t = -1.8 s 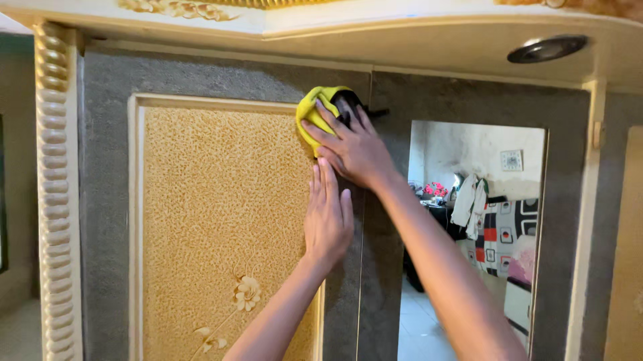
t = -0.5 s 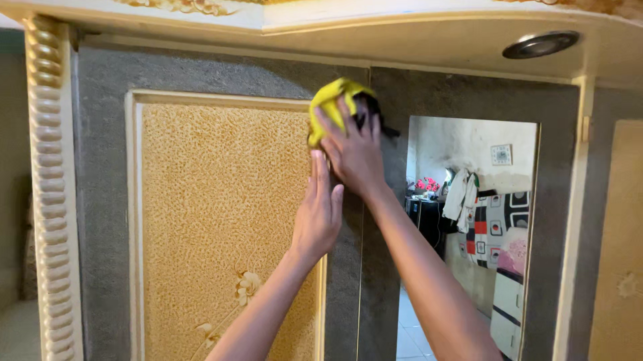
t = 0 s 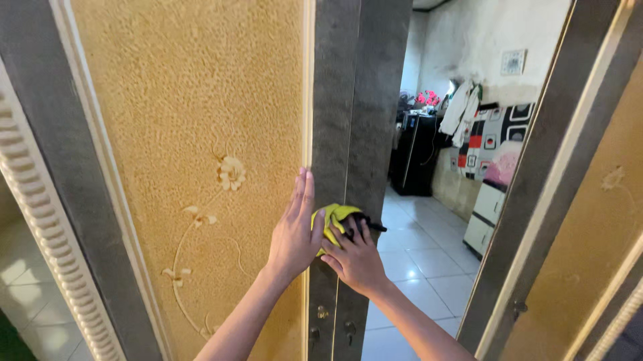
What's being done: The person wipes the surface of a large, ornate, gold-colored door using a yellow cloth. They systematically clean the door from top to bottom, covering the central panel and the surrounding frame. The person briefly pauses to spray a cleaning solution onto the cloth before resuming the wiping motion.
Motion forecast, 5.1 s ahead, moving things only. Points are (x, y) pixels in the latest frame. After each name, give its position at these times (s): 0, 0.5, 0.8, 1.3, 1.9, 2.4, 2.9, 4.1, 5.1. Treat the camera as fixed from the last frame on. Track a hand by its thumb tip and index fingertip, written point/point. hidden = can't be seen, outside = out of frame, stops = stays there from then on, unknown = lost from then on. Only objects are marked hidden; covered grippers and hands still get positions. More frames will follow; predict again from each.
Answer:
yellow and black cleaning cloth: (340, 225) (361, 176) (347, 292) (322, 221) (321, 229) (299, 266) (238, 322) (191, 341) (275, 292)
left hand: (322, 214)/(305, 173) (330, 269)/(305, 233) (318, 281)/(295, 247) (286, 293)/(269, 259) (259, 321)/(254, 288) (211, 320)/(204, 291) (133, 315)/(89, 290) (133, 340)/(106, 312) outside/(188, 332)
right hand: (323, 262)/(320, 241) (344, 211)/(344, 186) (338, 320)/(330, 297) (307, 244)/(302, 222) (305, 253)/(301, 232) (285, 292)/(276, 268) (230, 339)/(214, 327) outside/(169, 349) (261, 315)/(259, 293)

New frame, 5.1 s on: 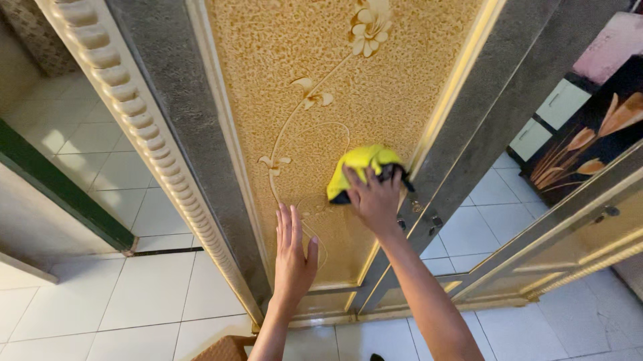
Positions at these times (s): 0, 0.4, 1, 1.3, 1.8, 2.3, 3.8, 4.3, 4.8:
yellow and black cleaning cloth: (366, 170) (365, 227) (363, 221) (375, 154) (323, 191) (296, 239) (338, 237) (351, 258) (352, 236)
left hand: (313, 239)/(291, 208) (316, 236)/(293, 205) (308, 237)/(283, 207) (302, 233)/(279, 203) (274, 251)/(248, 225) (258, 266)/(233, 242) (292, 289)/(274, 263) (307, 300)/(288, 276) (319, 306)/(299, 283)
right hand: (350, 192)/(348, 171) (346, 240)/(353, 219) (343, 230)/(347, 212) (347, 177)/(359, 155) (310, 208)/(299, 194) (295, 255)/(281, 244) (334, 252)/(326, 245) (345, 271)/(340, 258) (344, 248)/(338, 236)

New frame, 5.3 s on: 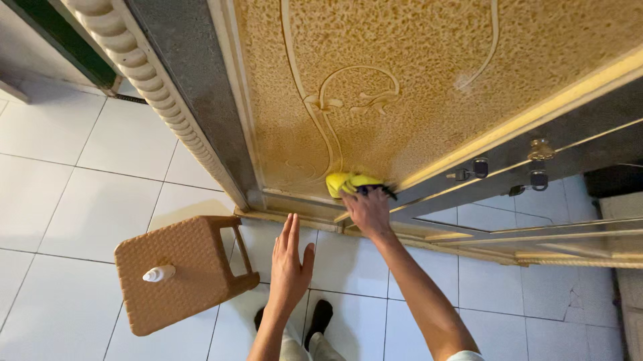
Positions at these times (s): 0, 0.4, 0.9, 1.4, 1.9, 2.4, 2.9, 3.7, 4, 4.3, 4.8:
yellow and black cleaning cloth: (355, 185) (333, 182) (323, 150) (292, 181) (347, 197) (318, 197) (280, 186) (274, 188) (347, 199) (331, 161) (315, 167)
left hand: (311, 244)/(294, 214) (285, 245)/(272, 214) (271, 237)/(259, 210) (273, 242)/(261, 215) (280, 243)/(269, 216) (274, 242)/(263, 215) (266, 240)/(254, 214) (267, 240)/(257, 213) (268, 241)/(256, 212) (269, 242)/(256, 210) (264, 221)/(252, 186)
right hand: (347, 199)/(342, 188) (327, 192)/(316, 182) (309, 165)/(299, 154) (289, 201)/(278, 187) (344, 208)/(339, 191) (319, 208)/(306, 196) (278, 197)/(270, 184) (270, 200)/(262, 185) (347, 213)/(333, 197) (323, 182)/(320, 167) (317, 183)/(302, 168)

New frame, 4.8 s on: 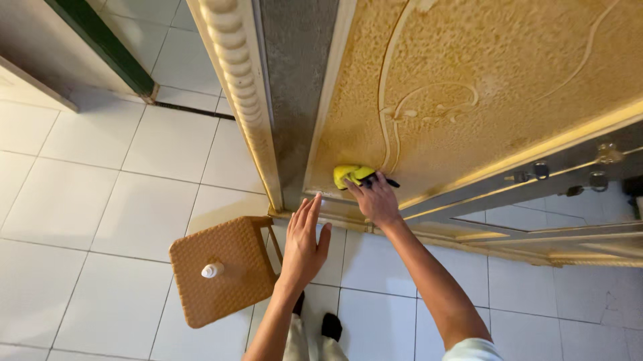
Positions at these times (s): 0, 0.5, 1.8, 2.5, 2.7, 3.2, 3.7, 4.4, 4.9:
yellow and black cleaning cloth: (357, 178) (339, 164) (401, 86) (488, 131) (413, 113) (522, 112) (362, 120) (405, 119) (354, 138)
left hand: (326, 226)/(317, 196) (312, 208)/(305, 179) (322, 163)/(326, 134) (343, 157)/(345, 131) (340, 156)/(342, 128) (338, 154)/(340, 129) (343, 156)/(347, 128) (336, 155)/(339, 131) (328, 163)/(332, 137)
right hand: (358, 192)/(345, 179) (338, 180)/(324, 164) (364, 110)/(385, 85) (466, 122)/(515, 110) (380, 118)/(413, 94) (489, 119)/(540, 96) (355, 138)/(343, 119) (379, 135)/(386, 106) (346, 166)/(330, 142)

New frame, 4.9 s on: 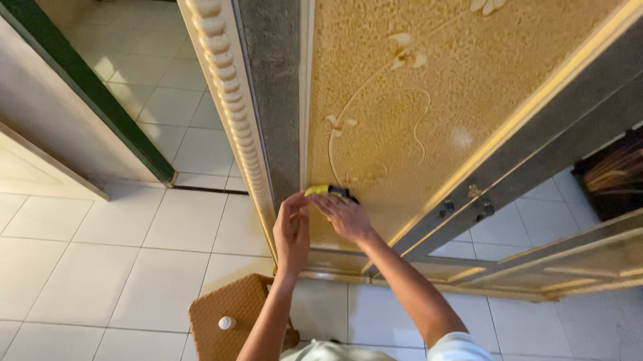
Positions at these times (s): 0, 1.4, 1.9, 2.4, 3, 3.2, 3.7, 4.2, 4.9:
yellow and black cleaning cloth: (330, 194) (412, 195) (345, 206) (327, 144) (296, 131) (269, 168) (273, 100) (272, 175) (234, 155)
left hand: (302, 216)/(303, 197) (346, 221)/(344, 202) (306, 203)/(282, 173) (293, 208)/(276, 174) (270, 201)/(251, 173) (249, 212)/(230, 185) (238, 216)/(217, 191) (234, 214)/(212, 190) (227, 215)/(204, 191)
right hand: (327, 216)/(310, 198) (392, 204)/(414, 184) (333, 223)/(322, 208) (307, 163)/(305, 141) (287, 154)/(282, 137) (263, 186)/(252, 167) (256, 127)/(244, 104) (271, 186)/(251, 174) (243, 167)/(214, 156)

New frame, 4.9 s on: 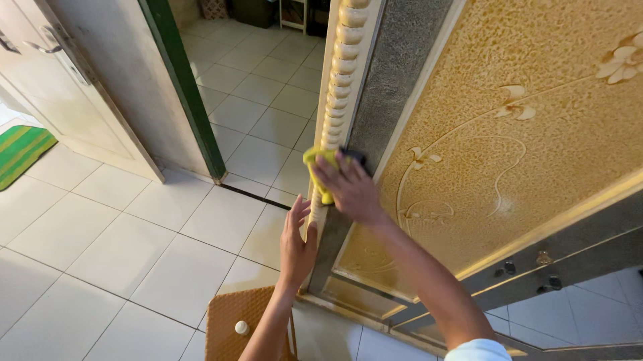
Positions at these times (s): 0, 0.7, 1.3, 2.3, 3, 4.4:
yellow and black cleaning cloth: (330, 168) (331, 166) (349, 188) (353, 6) hidden outside
left hand: (313, 221)/(300, 194) (306, 227)/(294, 201) (310, 228)/(300, 203) (372, 96)/(330, 34) unknown
right hand: (333, 182)/(314, 165) (326, 179)/(317, 161) (343, 197)/(335, 181) (344, 35)/outside unknown

